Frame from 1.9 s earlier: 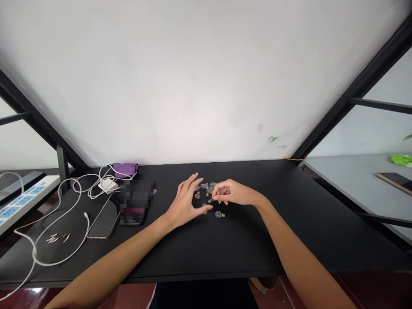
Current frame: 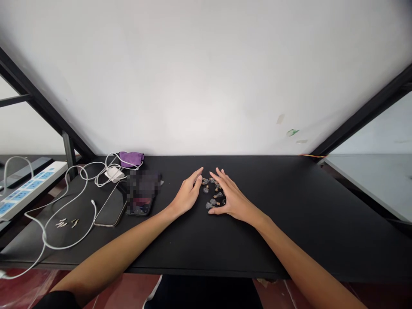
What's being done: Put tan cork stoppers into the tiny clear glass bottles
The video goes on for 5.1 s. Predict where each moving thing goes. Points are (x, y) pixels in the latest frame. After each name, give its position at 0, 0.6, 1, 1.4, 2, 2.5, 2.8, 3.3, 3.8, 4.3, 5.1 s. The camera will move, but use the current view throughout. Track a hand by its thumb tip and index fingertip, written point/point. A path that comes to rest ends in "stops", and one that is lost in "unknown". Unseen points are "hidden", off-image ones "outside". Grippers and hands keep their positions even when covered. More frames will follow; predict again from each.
left hand: (202, 176)/(204, 167) (204, 178)/(207, 169) (200, 169)/(204, 168) (199, 164)/(205, 168) (198, 165)/(205, 168) (200, 166)/(204, 168) (199, 166)/(199, 176) (195, 164)/(200, 165) stops
right hand: (209, 211)/(210, 174) (203, 203)/(203, 173) (210, 173)/(206, 167) (221, 160)/(214, 167) (218, 163)/(211, 167) stops

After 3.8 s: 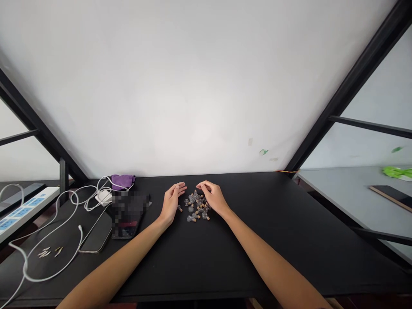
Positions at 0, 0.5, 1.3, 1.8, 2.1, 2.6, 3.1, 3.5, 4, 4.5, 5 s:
bunch of tiny corked glass bottles: (198, 206) (198, 206) (198, 206) (198, 206) (198, 206) (198, 206) (197, 208) (193, 211) (186, 213) (185, 213) (189, 212)
left hand: (180, 184)/(185, 183) (181, 185)/(185, 184) (182, 186)/(186, 186) (182, 186)/(187, 186) (183, 186)/(187, 187) (180, 186)/(188, 189) (191, 198)/(190, 188) (197, 225)/(191, 194) (193, 225)/(188, 192) (192, 224)/(186, 191) (192, 217)/(187, 194)
right hand: (201, 183)/(197, 188) (200, 183)/(196, 188) (200, 183)/(196, 188) (201, 183)/(197, 188) (202, 184)/(198, 189) (201, 183)/(200, 190) (196, 189)/(189, 188) (193, 196)/(188, 193) (184, 196)/(180, 197) (185, 195)/(179, 195) (190, 191)/(186, 188)

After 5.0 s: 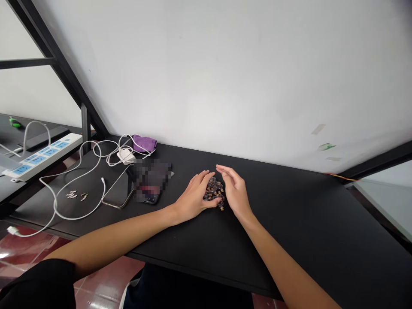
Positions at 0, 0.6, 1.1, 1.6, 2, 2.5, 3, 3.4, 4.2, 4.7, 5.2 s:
bunch of tiny corked glass bottles: (214, 192) (219, 196) (217, 194) (215, 191) (214, 190) (213, 189) (215, 188) (220, 186) (218, 186) stops
left hand: (220, 200)/(218, 174) (227, 209)/(229, 181) (228, 206)/(227, 184) (226, 205)/(226, 185) (225, 204)/(225, 186) (224, 204)/(225, 185) (214, 188)/(213, 174) (227, 193)/(230, 187) (228, 192)/(223, 193) (226, 193)/(223, 195) (227, 193)/(224, 198)
right hand: (224, 171)/(217, 167) (225, 187)/(226, 190) (223, 196)/(225, 197) (227, 196)/(225, 197) (226, 197)/(228, 196) (230, 200)/(235, 199) (231, 198)/(236, 198) (237, 187)/(234, 182) (231, 185)/(229, 192) (230, 185)/(235, 196) (249, 175)/(251, 187)

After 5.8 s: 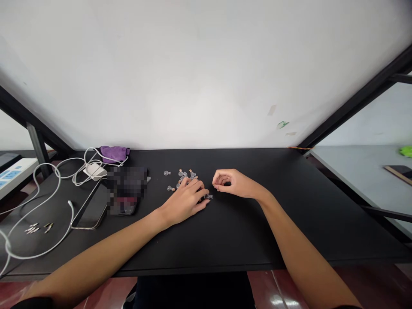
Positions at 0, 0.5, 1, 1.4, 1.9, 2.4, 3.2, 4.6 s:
tiny clear glass bottle: (209, 197) (207, 197) (208, 201) (209, 208) stops
tan cork stopper: (215, 186) (222, 195) (223, 198) (226, 201) stops
left hand: (209, 200)/(210, 194) (210, 202)/(210, 194) (211, 206)/(212, 199) (213, 212)/(213, 207) (203, 202)/(206, 196) (206, 204)/(211, 198) (204, 199)/(211, 194) (205, 196)/(199, 197)
right hand: (215, 187)/(215, 186) (225, 198)/(223, 197) (226, 200)/(222, 199) (228, 203)/(226, 202) (218, 179)/(221, 183) (210, 179)/(213, 183) (210, 197)/(208, 192) (209, 189)/(213, 191)

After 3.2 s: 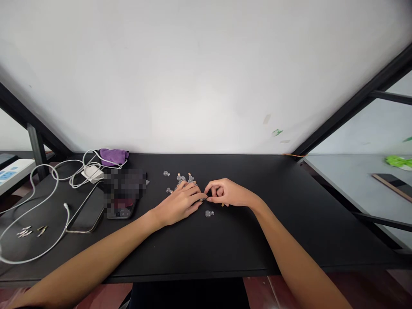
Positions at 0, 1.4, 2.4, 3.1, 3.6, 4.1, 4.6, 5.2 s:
tan cork stopper: (207, 198) (207, 192) (223, 200) stops
left hand: (202, 203)/(209, 199) (203, 200)/(197, 201) (193, 188)/(197, 185) (195, 191)/(202, 187) (195, 191)/(200, 188) stops
right hand: (208, 201)/(206, 196) (207, 193)/(211, 196) (210, 175)/(211, 181) (203, 186)/(203, 184) (204, 192)/(205, 191) (202, 185)/(204, 188) stops

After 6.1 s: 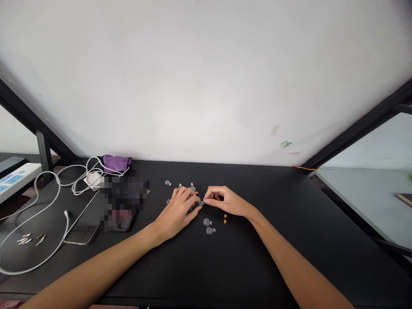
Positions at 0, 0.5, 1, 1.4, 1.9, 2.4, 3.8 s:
tiny clear glass bottle: (201, 203) (201, 202) (200, 204) (200, 204) (200, 205) (204, 213) (207, 215)
tan cork stopper: (205, 202) (205, 201) (204, 202) (205, 202) (208, 202) (228, 215) (228, 217)
left hand: (199, 206)/(201, 204) (199, 206)/(202, 203) (200, 207)/(201, 203) (200, 208)/(202, 202) (201, 210)/(202, 206) (203, 214)/(208, 207) (200, 210)/(201, 206)
right hand: (204, 199)/(206, 203) (205, 198)/(206, 203) (204, 199)/(208, 205) (204, 202)/(207, 206) (208, 203)/(209, 205) (230, 218)/(229, 216) (212, 189)/(212, 195)

